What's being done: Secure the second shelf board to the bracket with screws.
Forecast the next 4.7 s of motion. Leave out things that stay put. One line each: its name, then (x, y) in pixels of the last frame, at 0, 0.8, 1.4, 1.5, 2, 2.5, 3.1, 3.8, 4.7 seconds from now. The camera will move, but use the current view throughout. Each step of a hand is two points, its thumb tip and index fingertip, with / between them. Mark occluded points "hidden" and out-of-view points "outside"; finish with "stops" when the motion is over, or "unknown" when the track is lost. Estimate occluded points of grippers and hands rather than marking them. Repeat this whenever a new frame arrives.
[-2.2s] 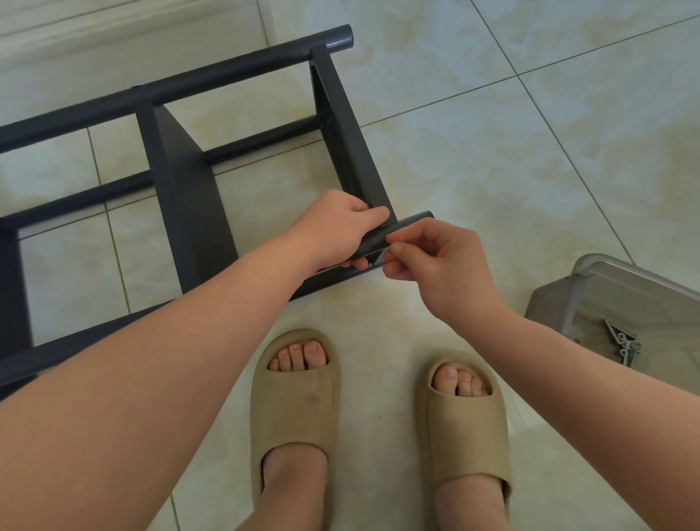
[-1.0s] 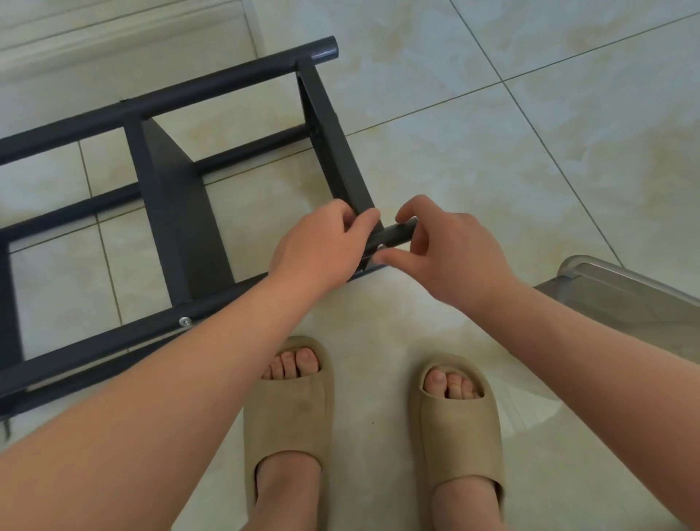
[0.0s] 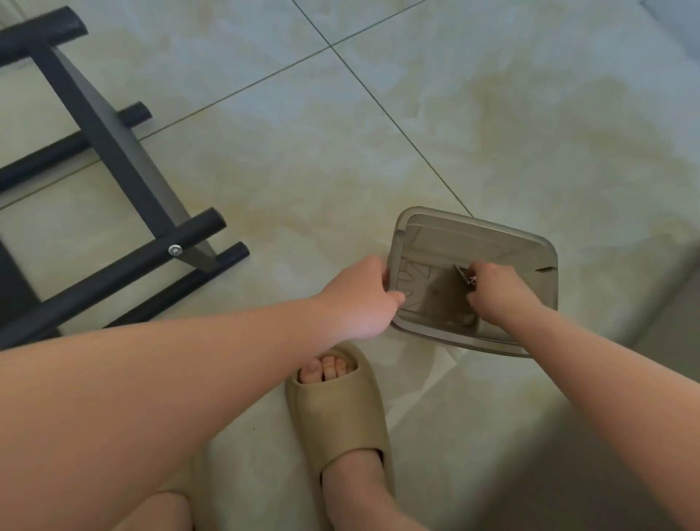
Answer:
black shelf rack: (13, 290) (13, 290) (13, 290) (13, 290) (13, 290) (13, 290) outside outside outside
translucent gray plastic container: (472, 281) (463, 281) (464, 281) (462, 281) (449, 304) stops
left hand: (404, 288)/(399, 286) (395, 289)/(387, 284) (395, 289)/(384, 283) (395, 288)/(381, 282) (241, 180)/(287, 210) (75, 226)/(106, 197) (173, 243)/(188, 245) (190, 271)/(190, 256) (200, 260)/(203, 260)
right hand: (481, 293)/(473, 281) (473, 279)/(462, 281) (446, 276)/(445, 280) (441, 266)/(436, 271) (283, 212)/(271, 207) (173, 246)/(180, 211) (173, 268)/(217, 249) (189, 282)/(161, 173) (194, 276)/(156, 181)

